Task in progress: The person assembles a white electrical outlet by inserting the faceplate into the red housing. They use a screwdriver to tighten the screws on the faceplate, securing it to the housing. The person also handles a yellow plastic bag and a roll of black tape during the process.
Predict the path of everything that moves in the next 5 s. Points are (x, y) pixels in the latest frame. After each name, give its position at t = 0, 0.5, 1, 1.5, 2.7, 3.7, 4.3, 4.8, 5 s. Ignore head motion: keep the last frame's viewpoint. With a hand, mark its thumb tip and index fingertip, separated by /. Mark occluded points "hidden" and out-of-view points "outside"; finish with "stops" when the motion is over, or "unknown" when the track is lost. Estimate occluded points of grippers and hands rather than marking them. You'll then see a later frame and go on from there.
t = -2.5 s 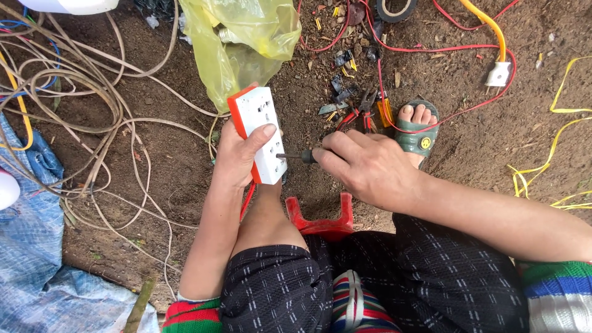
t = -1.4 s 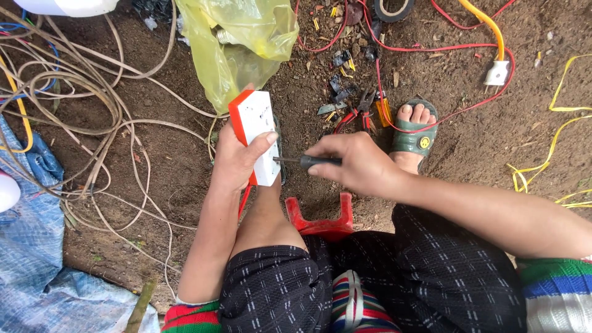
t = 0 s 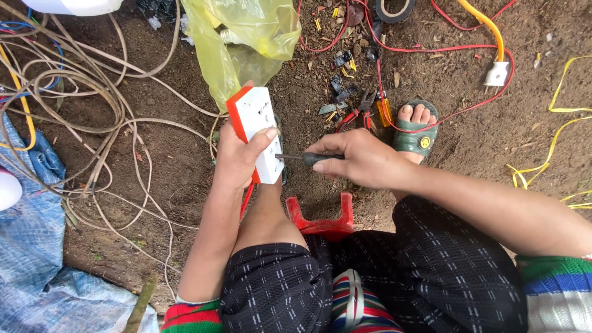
white and red power strip: (258, 133) (258, 129) (259, 132) (257, 133) (260, 133) (272, 144) stops
black-handled screwdriver: (311, 158) (306, 157) (312, 159) (309, 159) (309, 158) (318, 135) (318, 134) (323, 132) (315, 126)
left hand: (275, 129)/(265, 110) (276, 129)/(258, 93) (276, 132)/(262, 93) (280, 127)/(268, 109) (282, 130)/(269, 108) (284, 152)/(270, 92) (288, 149)/(275, 97) (291, 146)/(273, 91) (276, 135)/(274, 96)
right hand: (316, 162)/(307, 155) (323, 160)/(303, 147) (321, 164)/(301, 143) (316, 163)/(304, 148) (314, 160)/(309, 149) (322, 145)/(322, 121) (340, 142)/(317, 128) (324, 137)/(316, 121) (326, 137)/(317, 112)

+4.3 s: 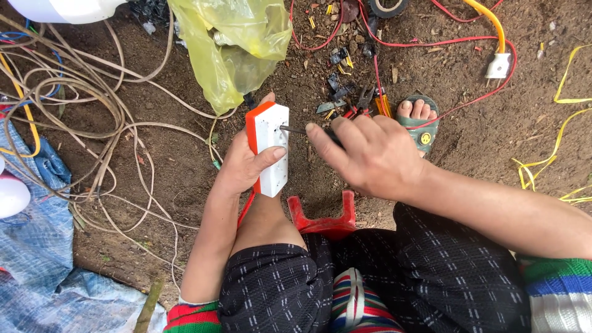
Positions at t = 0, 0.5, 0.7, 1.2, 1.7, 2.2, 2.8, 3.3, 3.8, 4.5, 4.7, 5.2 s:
white and red power strip: (270, 146) (271, 145) (269, 145) (271, 149) (270, 149) (272, 150) (270, 145) (165, 121) (186, 140) (208, 149) (209, 151) (199, 152)
black-handled screwdriver: (313, 133) (318, 131) (311, 125) (315, 133) (311, 130) (316, 137) (314, 138) (411, 80) (507, 60) (517, 52) (516, 51) (312, 137)
white plug with yellow cable: (499, 66) (499, 66) (499, 66) (499, 66) (499, 66) (499, 66) (499, 66) (499, 66) (500, 67) (494, 74) (481, 77) (243, 191)
left hand: (284, 149)/(271, 97) (287, 146)/(268, 91) (271, 135)/(269, 95) (260, 131)/(269, 99) (257, 132)/(268, 99) (264, 133)/(264, 93) (261, 129)/(262, 86) (116, 110)/(149, 76) (161, 133)/(177, 127) (188, 138)/(188, 129) (186, 140)/(183, 131) (184, 159)/(181, 146)
right hand: (336, 140)/(312, 127) (319, 136)/(312, 120) (322, 136)/(312, 111) (320, 137)/(315, 126) (320, 138)/(309, 112) (321, 140)/(316, 132) (318, 140)/(305, 143) (399, 88)/(409, 70) (486, 67)/(500, 68) (494, 64)/(513, 58) (485, 65)/(500, 63) (301, 156)/(297, 138)

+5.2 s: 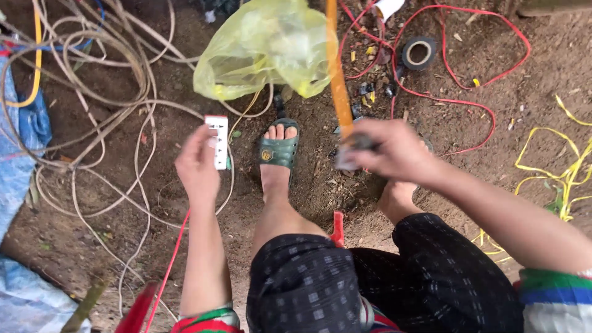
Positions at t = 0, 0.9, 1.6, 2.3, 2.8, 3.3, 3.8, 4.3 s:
black-handled screwdriver: (359, 142) (265, 201) (311, 162) (351, 160) (349, 170) (348, 174) (356, 169) (376, 169)
white plug with yellow cable: (347, 157) (242, 185) (216, 148) (214, 143) (209, 143) (211, 142) (208, 144) (315, 153)
left hand: (213, 142)/(215, 128) (245, 200)/(235, 194) (218, 161)/(207, 154) (213, 155)/(200, 147) (204, 152)/(192, 144) (204, 152)/(195, 145) (197, 154)/(189, 147) (306, 163)/(296, 163)
right hand: (345, 156)/(344, 140) (257, 194)/(252, 189) (308, 158)/(304, 154) (343, 158)/(339, 151) (343, 167)/(338, 161) (346, 171)/(340, 166) (352, 166)/(345, 160) (356, 168)/(350, 151)

